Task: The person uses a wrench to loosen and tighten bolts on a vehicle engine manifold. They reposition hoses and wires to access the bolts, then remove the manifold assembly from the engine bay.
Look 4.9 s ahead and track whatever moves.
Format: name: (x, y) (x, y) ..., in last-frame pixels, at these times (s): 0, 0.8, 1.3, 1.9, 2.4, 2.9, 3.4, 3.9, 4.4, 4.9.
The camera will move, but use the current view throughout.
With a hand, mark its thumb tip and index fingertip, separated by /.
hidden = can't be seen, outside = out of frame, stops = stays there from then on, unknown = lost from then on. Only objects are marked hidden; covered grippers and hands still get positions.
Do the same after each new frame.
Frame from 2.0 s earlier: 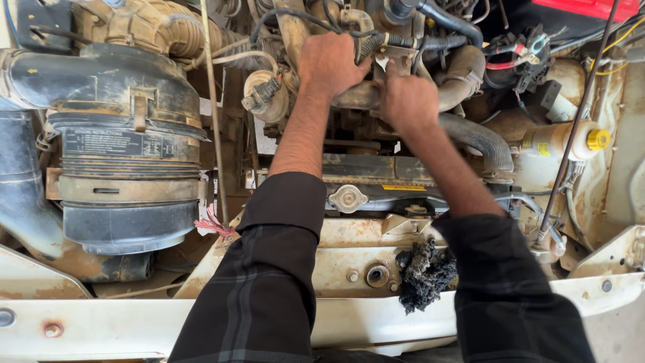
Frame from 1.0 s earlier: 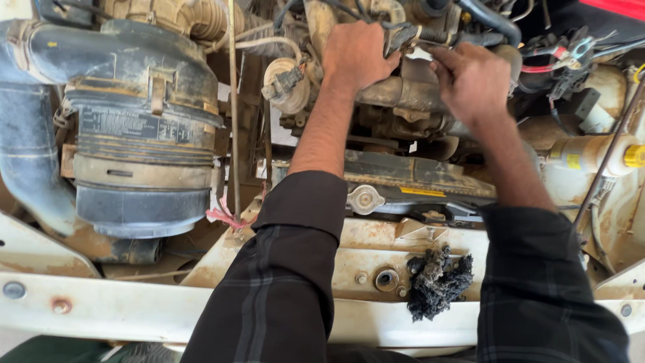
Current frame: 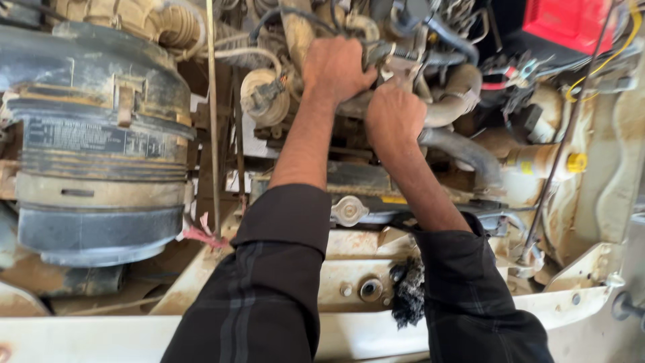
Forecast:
silver open-end wrench: (389, 77) (411, 71) (412, 75) (411, 73) (398, 71) (391, 76) (396, 80) (393, 80) (394, 73) (422, 90)
right hand: (383, 94)/(389, 91) (415, 72)/(422, 66) (412, 77)/(421, 78) (407, 77)/(428, 77) (405, 82)/(417, 100) (390, 87)/(396, 110) (395, 87)/(398, 114) (391, 90)/(398, 114) (399, 88)/(405, 111) (437, 82)/(441, 100)

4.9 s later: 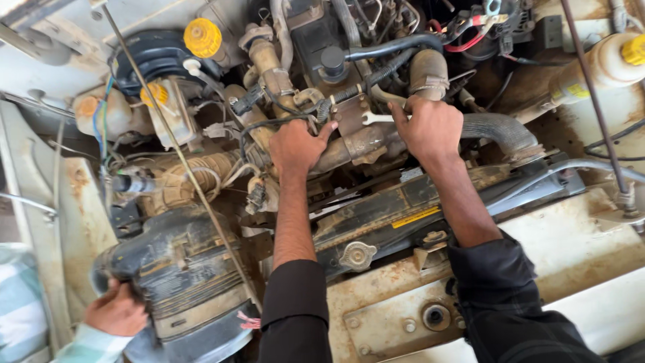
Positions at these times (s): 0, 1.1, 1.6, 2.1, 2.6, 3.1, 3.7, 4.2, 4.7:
silver open-end wrench: (383, 118) (389, 101) (389, 105) (382, 109) (385, 109) (382, 113) (378, 114) (384, 112) (398, 107)
right hand: (391, 104)/(410, 113) (375, 108)/(400, 97) (376, 109)/(399, 102) (382, 113)/(401, 109) (392, 127)/(418, 134) (386, 120)/(413, 138) (385, 122)/(406, 140) (379, 115)/(401, 114) (403, 105)/(409, 99)

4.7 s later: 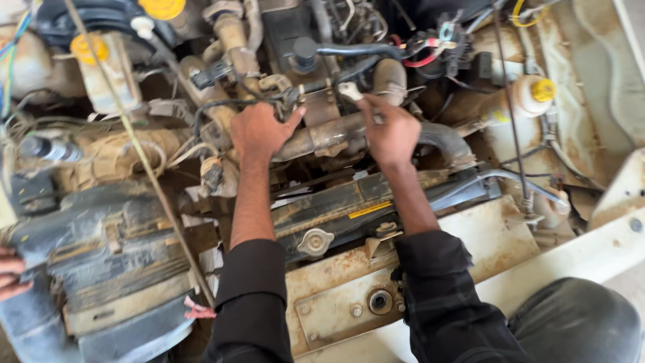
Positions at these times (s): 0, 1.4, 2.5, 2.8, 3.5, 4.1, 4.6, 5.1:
silver open-end wrench: (359, 99) hidden (408, 95) (420, 81) (415, 85) (411, 88) (390, 127) (412, 119)
right hand: (364, 98)/(369, 93) (410, 46)/(416, 45) (415, 108)/(409, 101) (431, 71)/(424, 65) (421, 91)/(411, 99) (408, 101)/(417, 94) (391, 112)/(386, 117) (406, 101)/(405, 107)

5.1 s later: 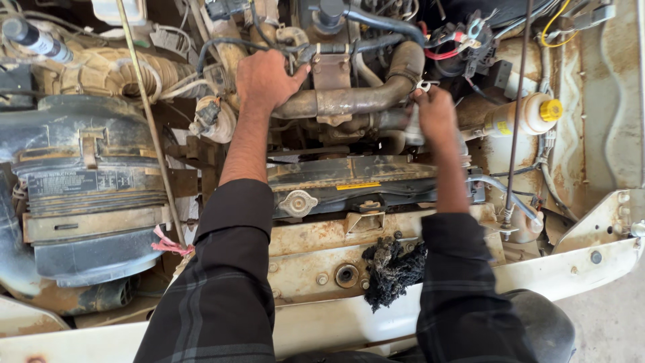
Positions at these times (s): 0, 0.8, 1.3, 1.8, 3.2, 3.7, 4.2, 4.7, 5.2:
silver open-end wrench: (416, 109) (423, 73) (424, 72) (426, 71) (413, 77) (420, 77) (428, 78) (437, 78) hidden
right hand: (415, 89)/(413, 96) (425, 68)/(427, 70) (413, 84)/(428, 80) (432, 66)/(433, 64) (426, 73)/(428, 59) (438, 93)/(440, 81) (443, 96)/(443, 90) (448, 89)/(447, 85) (434, 69)/(434, 73)

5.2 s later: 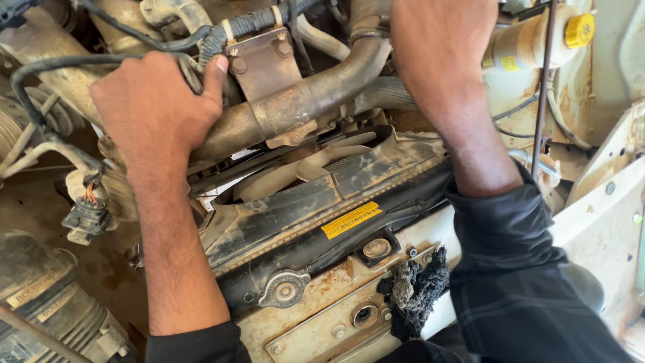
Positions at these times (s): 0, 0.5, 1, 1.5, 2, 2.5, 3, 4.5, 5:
left hand: (227, 58)/(168, 90) (224, 62)/(167, 94) (227, 63)/(178, 95) (238, 24)/(182, 63) (242, 25)/(192, 72) (238, 10)/(182, 49) outside/(182, 26) outside/(120, 14) outside/(116, 8)
right hand: (424, 6)/(424, 15) (428, 3)/(424, 23) outside/(415, 26) outside/(440, 1) outside outside outside outside outside

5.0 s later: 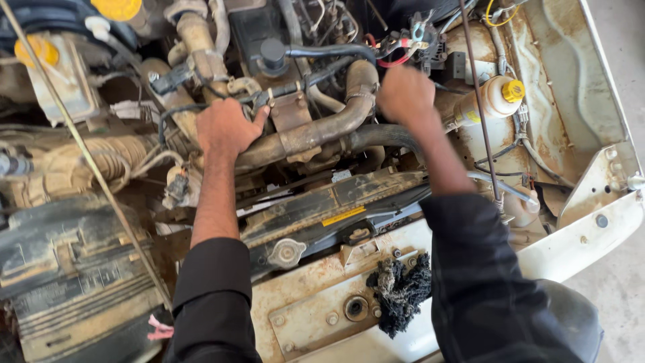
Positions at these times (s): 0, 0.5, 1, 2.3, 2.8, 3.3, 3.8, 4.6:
silver open-end wrench: (386, 102) (382, 111) (383, 103) (383, 96) (382, 99) (412, 106) (406, 107) (400, 101)
right hand: (388, 91)/(394, 93) (379, 113)/(380, 109) (383, 105)/(384, 100) (381, 100)/(390, 104) (381, 105)/(390, 108) (410, 111)/(421, 115) (403, 113)/(413, 116) (405, 108)/(411, 110)

